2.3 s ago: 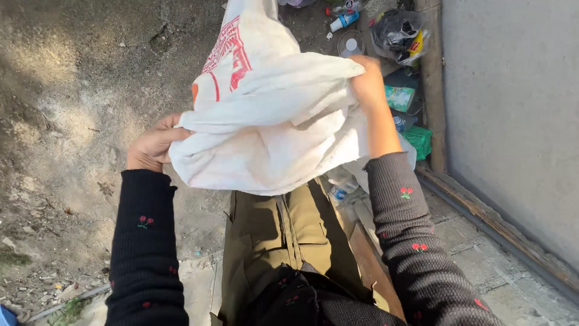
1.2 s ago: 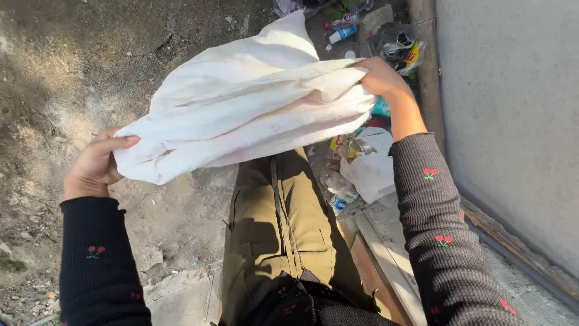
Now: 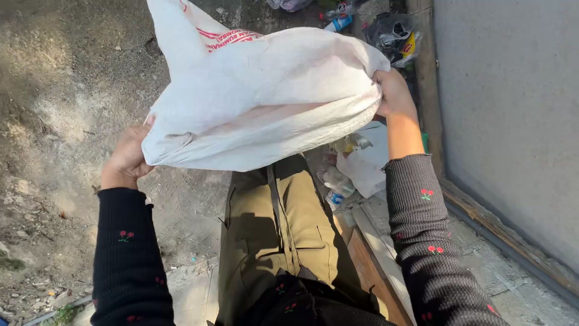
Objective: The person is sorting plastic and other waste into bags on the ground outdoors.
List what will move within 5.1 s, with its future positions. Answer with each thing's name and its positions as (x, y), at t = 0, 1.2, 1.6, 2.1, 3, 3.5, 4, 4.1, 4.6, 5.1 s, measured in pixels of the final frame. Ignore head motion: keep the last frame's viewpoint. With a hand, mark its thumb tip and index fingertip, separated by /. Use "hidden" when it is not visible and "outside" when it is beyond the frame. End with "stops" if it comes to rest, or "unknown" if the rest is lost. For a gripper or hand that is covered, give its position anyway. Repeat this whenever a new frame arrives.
white woven sack with red print: (262, 100) (244, 64) (247, 63) (241, 78) (205, 38) stops
clear Le Minerale water bottle: hidden hidden hidden hidden (202, 53) (247, 131) (253, 201) (262, 213) (338, 281) (371, 178)
left hand: (145, 111)/(158, 116) (156, 38)/(154, 33) (192, 63)/(193, 44) (188, 55)/(185, 44) (245, 86)/(192, 46) (274, 147)/(167, 117) (277, 195)/(281, 157) (278, 216)/(294, 181) (345, 289)/(388, 247) (356, 241)/(344, 186)
right hand: (368, 77)/(358, 66) (355, 58)/(351, 18) (261, 63)/(250, 48) (242, 74)/(233, 72) (237, 75)/(232, 34) (307, 87)/(318, 97) (346, 120)/(360, 117) (364, 154)/(375, 144) (505, 228)/(425, 166) (465, 84)/(445, 81)

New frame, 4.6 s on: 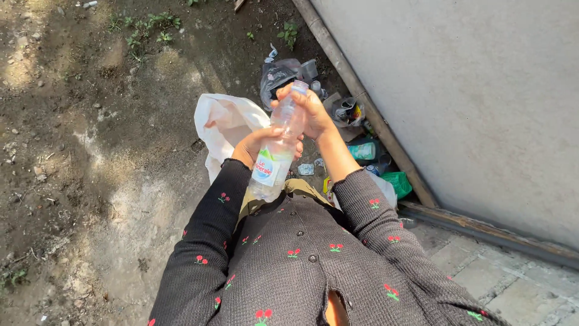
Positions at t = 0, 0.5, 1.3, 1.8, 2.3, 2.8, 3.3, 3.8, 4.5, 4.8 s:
clear Le Minerale water bottle: (279, 145) (297, 129) (293, 134) (301, 108) (300, 135) (302, 118) (302, 137) (302, 123) (288, 135) (286, 137)
left hand: (276, 135)/(300, 137) (302, 162)/(294, 144) (302, 135)/(301, 117) (312, 131)/(287, 101) (305, 125)/(311, 126) (311, 139)/(301, 117) (286, 124)/(315, 126) (314, 137)/(300, 109) (302, 124)/(301, 133) (300, 126)/(300, 135)
right hand: (304, 91)/(287, 89) (309, 78)/(308, 83) (327, 98)/(305, 92) (290, 94)/(302, 94) (324, 100)/(309, 108) (304, 107)/(305, 122) (333, 99)/(328, 107) (315, 100)/(319, 110) (324, 111)/(323, 99) (315, 118)/(311, 104)

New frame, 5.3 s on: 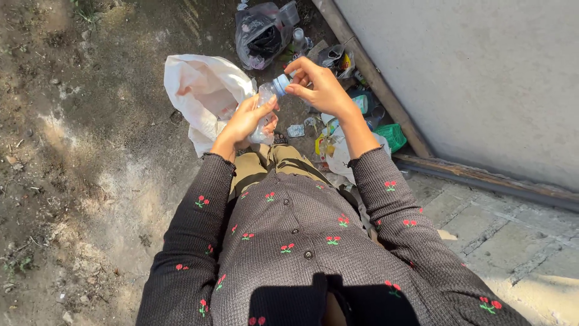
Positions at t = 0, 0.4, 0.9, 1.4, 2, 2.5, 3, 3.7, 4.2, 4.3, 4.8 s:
clear Le Minerale water bottle: (266, 107) (273, 103) (260, 135) (222, 110) stops
light blue bottle cap: (282, 83) (285, 91) (259, 119) (208, 83) hidden hidden hidden hidden hidden hidden hidden
small clear Cleo bottle with red label: hidden hidden (287, 57) (287, 57) hidden hidden hidden (279, 44) (269, 54) (275, 47) (300, 44)
red bottle cap: hidden hidden (285, 67) (285, 67) (285, 67) (285, 67) hidden hidden (300, 34) (308, 21) (308, 14)
left hand: (275, 99)/(276, 109) (284, 105)/(270, 105) (255, 134)/(242, 119) (207, 129)/(181, 104) (244, 114)/(231, 94) (281, 88)/(269, 77) (292, 89)/(284, 90) (275, 60)/(270, 45) (281, 61)/(283, 70) (284, 51)/(292, 65) (318, 60)/(308, 57)
right hand: (286, 91)/(289, 81) (285, 82)/(291, 94) (264, 117)/(262, 121) (233, 120)/(238, 118) (282, 125)/(281, 127) (306, 81)/(305, 73) unknown

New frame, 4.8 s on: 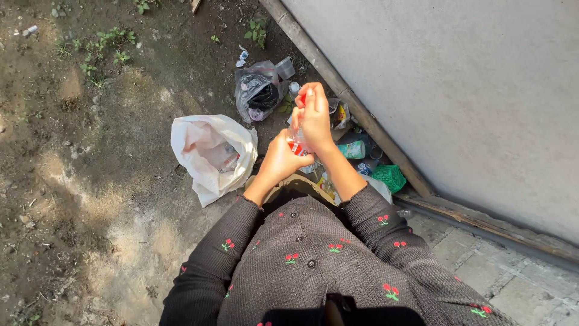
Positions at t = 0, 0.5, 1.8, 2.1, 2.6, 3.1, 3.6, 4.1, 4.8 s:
small clear Cleo bottle with red label: (298, 145) (299, 151) (285, 136) (286, 140) (271, 141) (242, 173) (214, 150) hidden hidden
red bottle cap: (303, 98) (305, 104) (308, 116) (302, 126) (291, 129) (253, 170) hidden hidden hidden
small blue and white bottle: (294, 115) (294, 115) (294, 115) (294, 115) (294, 115) (294, 115) hidden hidden (283, 146)
left hand: (315, 156)/(305, 150) (309, 153)/(312, 164) (288, 136)/(288, 141) (287, 139)/(286, 147) (285, 150)/(273, 144) (253, 177)/(238, 175) (223, 157)/(203, 154) (230, 149)/(215, 139) (223, 147)/(212, 142)
right hand: (310, 88)/(302, 93) (311, 96)/(307, 101) (309, 118)/(297, 112) (305, 126)/(290, 118) (287, 132)/(287, 130) (252, 167)/(260, 166) (289, 154)/(291, 154) (296, 146)/(300, 145) (277, 152)/(282, 141)

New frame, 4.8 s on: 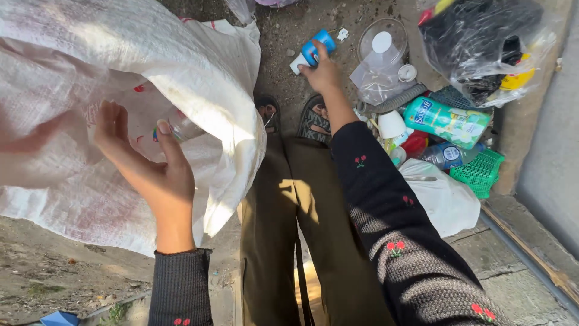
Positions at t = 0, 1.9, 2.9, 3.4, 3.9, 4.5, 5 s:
small blue and white bottle: (313, 52) hidden hidden (119, 122) stops
tall clear printed cup with lid: hidden hidden (134, 38) (248, 81) (220, 225) (155, 128) (155, 128)
translucent plastic tub: hidden hidden hidden outside (257, 178) (138, 109) (138, 109)
left hand: (162, 127)/(111, 113) (212, 110)/(162, 83) (160, 58)/(50, 34) (271, 132)/(177, 121) outside (189, 276)/(120, 243) (301, 202)/(256, 165)

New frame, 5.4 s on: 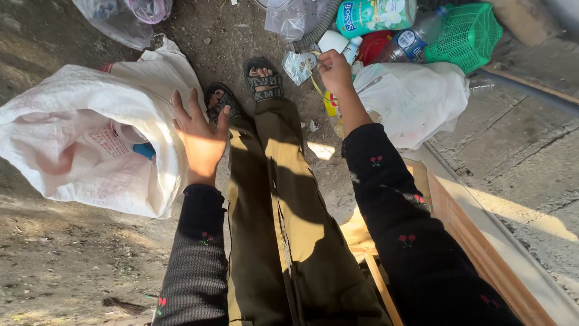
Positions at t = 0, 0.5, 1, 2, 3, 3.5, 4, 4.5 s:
white woven sack with red print: (101, 134) (101, 134) (101, 134) (101, 134) (101, 134) (101, 134) (136, 151) (97, 166)
small clear plastic cup: (291, 24) (271, 58) (240, 107) (271, 237) (255, 279) (189, 255) (152, 127) (144, 114)
left hand: (226, 111)/(192, 91) (239, 91)/(215, 69) (262, 121)/(214, 90) (275, 274)/(258, 229) (271, 304)/(230, 287) (191, 296)/(140, 272) (109, 152)/(103, 155) (104, 170)/(76, 171)
right hand: (321, 64)/(323, 56) (283, 42)/(284, 35) (257, 107)/(260, 105) (269, 225)/(290, 218) (250, 302)/(241, 303) (178, 269)/(176, 264) (152, 130)/(152, 115) (113, 131)/(117, 119)

